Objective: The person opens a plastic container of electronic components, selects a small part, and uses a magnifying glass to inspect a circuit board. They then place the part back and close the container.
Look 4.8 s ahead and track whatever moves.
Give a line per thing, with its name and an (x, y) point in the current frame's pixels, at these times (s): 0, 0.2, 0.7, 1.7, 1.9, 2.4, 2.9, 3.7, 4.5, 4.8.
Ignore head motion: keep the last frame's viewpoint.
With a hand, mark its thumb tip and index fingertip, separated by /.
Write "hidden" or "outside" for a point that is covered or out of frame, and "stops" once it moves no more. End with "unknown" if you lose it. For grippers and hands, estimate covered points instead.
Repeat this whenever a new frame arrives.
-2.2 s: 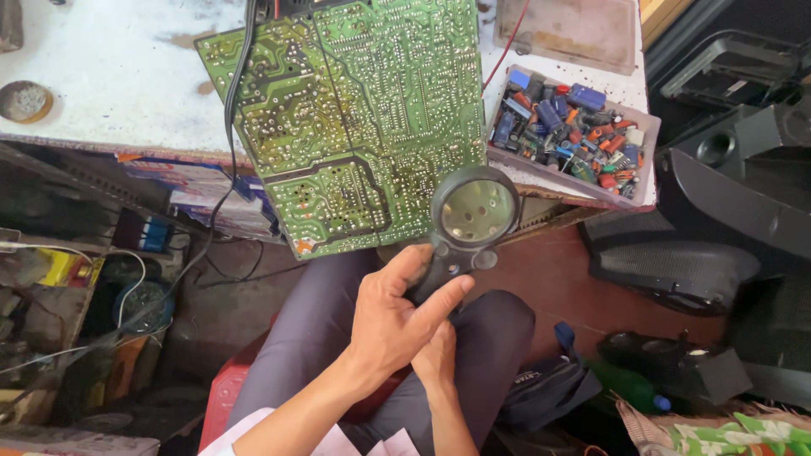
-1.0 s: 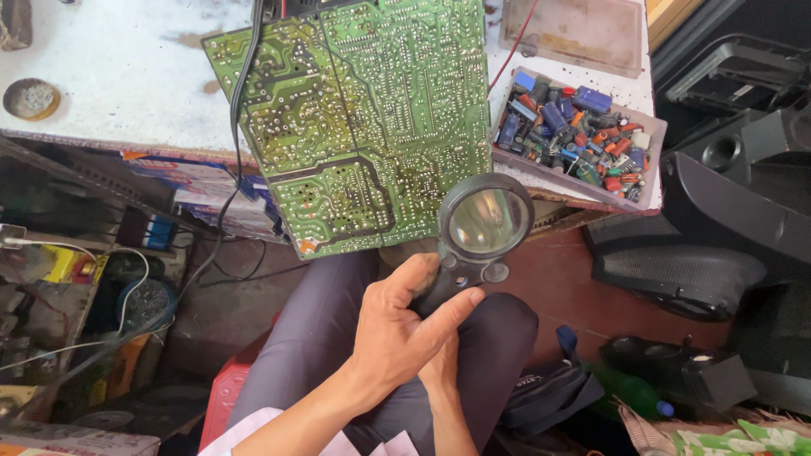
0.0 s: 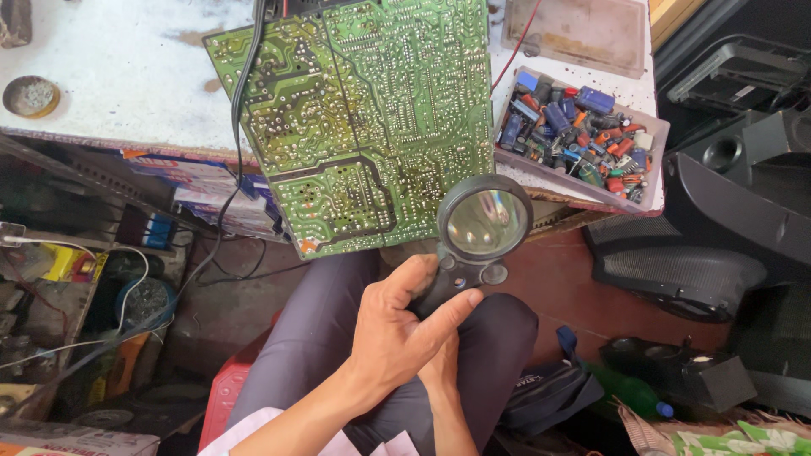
black magnifying glass: (470, 243) (471, 242) (430, 336) (341, 328) (343, 326) (342, 323) (335, 320) stops
tiny electronic component: hidden hidden hidden (493, 221) (494, 221) (487, 200) (465, 188) (465, 182) stops
left hand: (470, 300)/(449, 277) (471, 300)/(448, 281) (409, 375)/(388, 352) (335, 357)/(309, 368) (335, 356)/(310, 364) (335, 349)/(307, 366) (330, 347)/(306, 362) stops
right hand: (408, 323)/(419, 305) (407, 322)/(417, 306) (455, 310)/(456, 303) (504, 236)/(504, 225) (498, 228)/(506, 222) (487, 209)/(496, 201) (462, 200)/(472, 192) (461, 192)/(470, 189) stops

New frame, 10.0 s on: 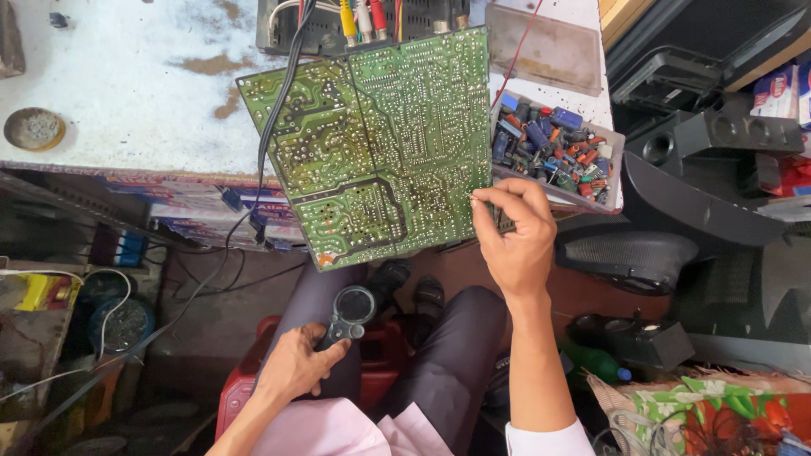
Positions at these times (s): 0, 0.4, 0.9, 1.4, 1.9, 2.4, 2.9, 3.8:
tiny electronic component: (471, 194) (476, 194) (490, 192) (499, 205) (495, 193) (473, 192) stops
right hand: (477, 202)/(481, 190) (482, 200)/(487, 191) (499, 199)/(499, 192) (510, 210)/(514, 201) (502, 200)/(502, 191) (479, 196)/(481, 187) stops

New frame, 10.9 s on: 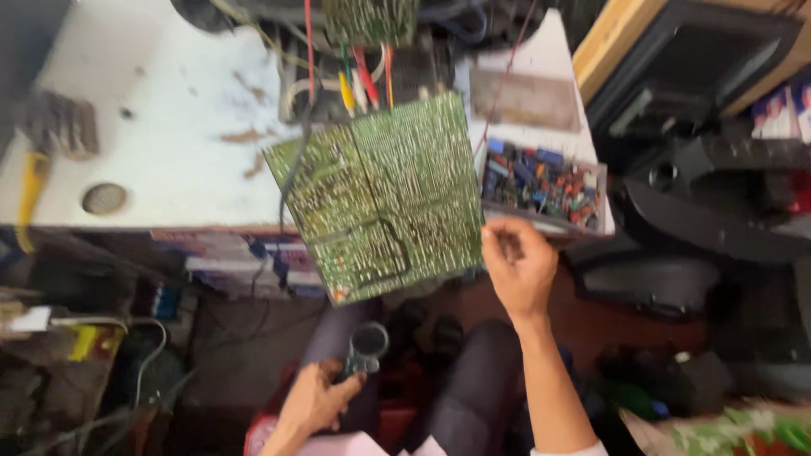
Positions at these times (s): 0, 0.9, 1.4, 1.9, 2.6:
right hand: (488, 233)/(492, 227) (470, 234)/(471, 226) (469, 234)/(471, 224) stops

